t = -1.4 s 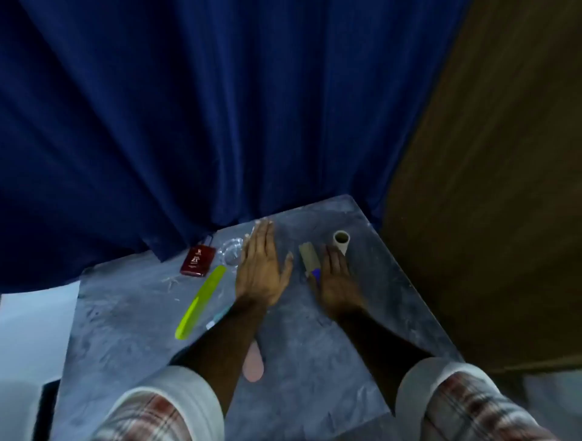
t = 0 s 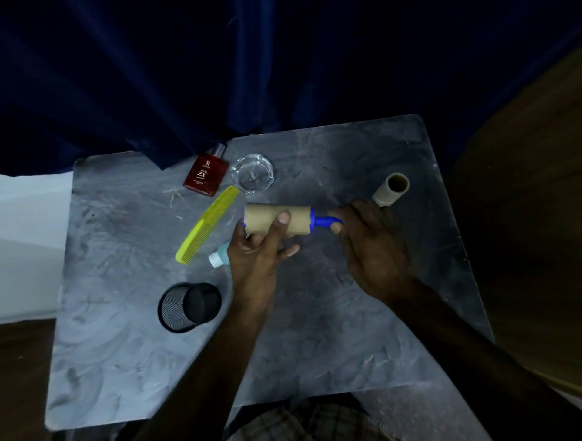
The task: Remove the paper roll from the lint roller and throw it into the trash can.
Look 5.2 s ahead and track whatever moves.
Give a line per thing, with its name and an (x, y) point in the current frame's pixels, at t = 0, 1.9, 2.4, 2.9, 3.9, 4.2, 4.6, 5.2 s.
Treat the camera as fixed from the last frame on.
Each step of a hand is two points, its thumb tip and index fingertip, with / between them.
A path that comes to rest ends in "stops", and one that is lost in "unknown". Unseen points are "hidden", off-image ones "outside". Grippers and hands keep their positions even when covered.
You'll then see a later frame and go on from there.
blue lint roller handle: (318, 221) outside outside outside outside outside outside outside
plain brown paper roll: (277, 219) outside outside outside outside outside outside outside
left hand: (283, 218)/(270, 210) outside unknown
right hand: (342, 223)/(337, 216) outside outside outside outside outside outside outside

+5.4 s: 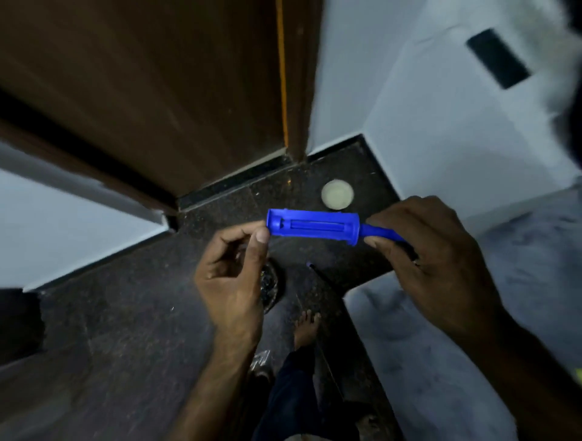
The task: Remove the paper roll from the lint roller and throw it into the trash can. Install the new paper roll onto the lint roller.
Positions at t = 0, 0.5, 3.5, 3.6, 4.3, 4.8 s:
blue lint roller handle: (351, 228) outside hidden hidden hidden hidden
left hand: (257, 229)/(260, 229) outside unknown
right hand: (377, 234)/(373, 227) outside unknown

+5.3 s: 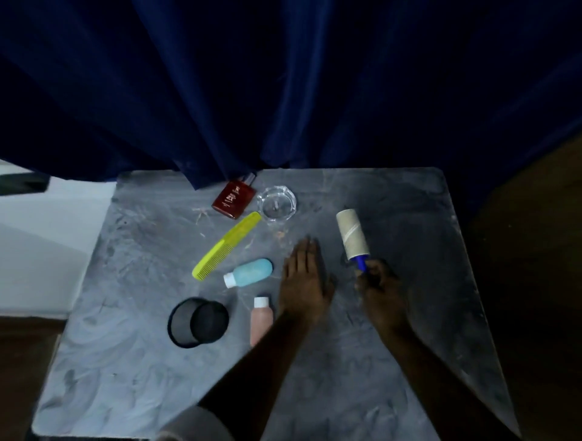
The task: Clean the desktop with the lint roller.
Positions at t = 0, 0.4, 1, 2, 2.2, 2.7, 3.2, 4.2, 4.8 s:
blue lint roller handle: (361, 261) (345, 256) (344, 255) (448, 274) (451, 274) (397, 259) (342, 260) (429, 265) (409, 261)
beige paper roll with white stripe: (352, 234) (338, 232) (336, 231) (454, 248) (457, 249) (396, 234) (335, 235) (433, 240) (409, 235)
right hand: (357, 272)/(357, 269) (346, 265)/(349, 264) (342, 261)/(350, 263) (444, 282)/(454, 285) (447, 283)/(455, 286) (396, 264)/(402, 271) (341, 266)/(348, 272) (426, 272)/(435, 278) (405, 267)/(413, 274)

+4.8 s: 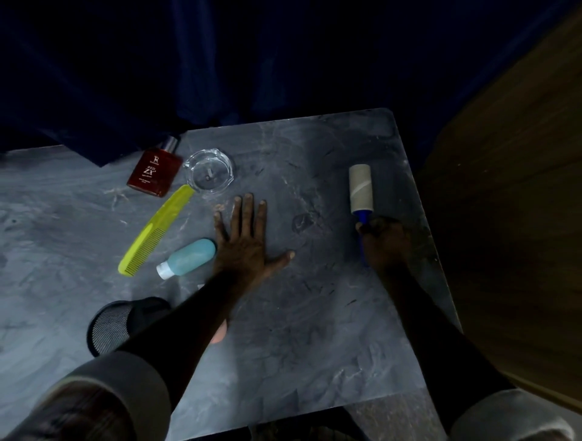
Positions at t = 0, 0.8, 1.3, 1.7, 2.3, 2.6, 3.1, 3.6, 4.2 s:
blue lint roller handle: (363, 216) (294, 230) (353, 216) (397, 219) (410, 222) (372, 217) (303, 227) (292, 232) (346, 219)
beige paper roll with white stripe: (361, 188) (282, 203) (350, 188) (400, 191) (415, 196) (370, 188) (292, 200) (277, 205) (342, 190)
right hand: (359, 224)/(368, 229) (295, 237)/(305, 242) (350, 222)/(358, 230) (393, 228)/(402, 227) (409, 233)/(414, 236) (369, 227)/(377, 230) (305, 236)/(314, 240) (294, 242)/(303, 243) (341, 224)/(351, 231)

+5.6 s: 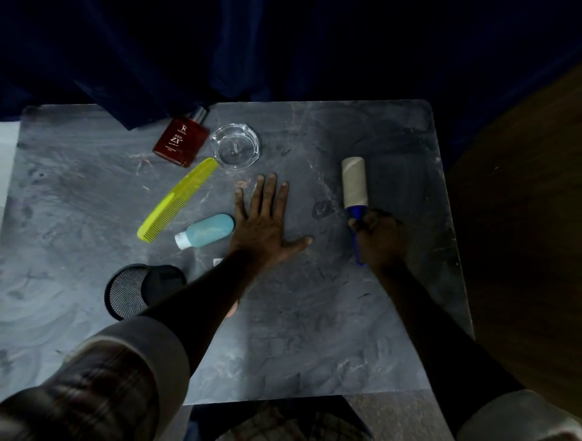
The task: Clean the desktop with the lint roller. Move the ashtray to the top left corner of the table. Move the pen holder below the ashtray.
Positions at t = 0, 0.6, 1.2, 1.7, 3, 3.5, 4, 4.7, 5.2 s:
blue lint roller handle: (356, 212) (335, 214) hidden hidden (335, 217) stops
beige paper roll with white stripe: (355, 182) (332, 184) stops
clear glass ashtray: (236, 146) (236, 146) (236, 146) (235, 147) (59, 183) (65, 171) (64, 157) stops
left hand: (310, 238)/(280, 183) (309, 236)/(280, 183) (261, 193)/(240, 163) (207, 143)/(207, 141) (43, 187)/(20, 182) (51, 184)/(37, 172) (52, 174)/(37, 160) (65, 264)/(69, 244) (130, 324)/(120, 261)
right hand: (352, 218)/(360, 226) (330, 216)/(343, 224) (295, 189)/(307, 191) (251, 145)/(267, 147) (83, 184)/(98, 182) (79, 171)/(94, 169) (82, 157)/(95, 159) (132, 195)/(137, 195) (183, 278)/(183, 267)

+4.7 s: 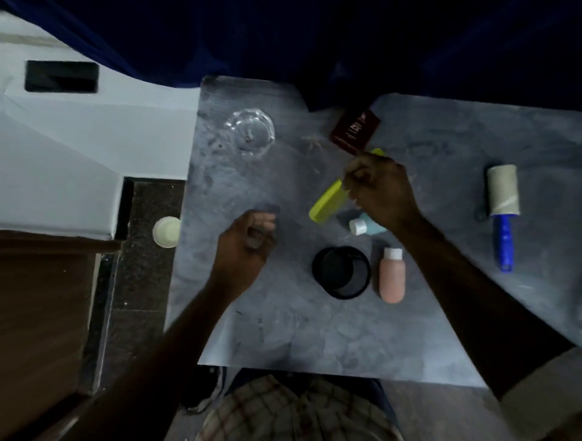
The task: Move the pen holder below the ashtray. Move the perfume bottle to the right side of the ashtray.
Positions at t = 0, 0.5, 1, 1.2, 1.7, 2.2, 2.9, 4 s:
black mesh pen holder: (342, 272) (342, 272) (330, 260) (293, 226) (239, 172) (241, 177) (241, 176) (248, 175)
left hand: (268, 237)/(270, 218) (332, 299)/(325, 241) (340, 287)/(318, 239) (306, 252)/(277, 209) (254, 199)/(226, 180) (253, 201)/(227, 187) (258, 198)/(227, 186) (314, 247)/(287, 222)
right hand: (348, 181)/(348, 181) (380, 265)/(376, 254) (351, 282)/(350, 243) (316, 250)/(316, 205) (241, 202)/(256, 157) (237, 203)/(255, 161) (239, 202)/(253, 161) (353, 160)/(359, 143)

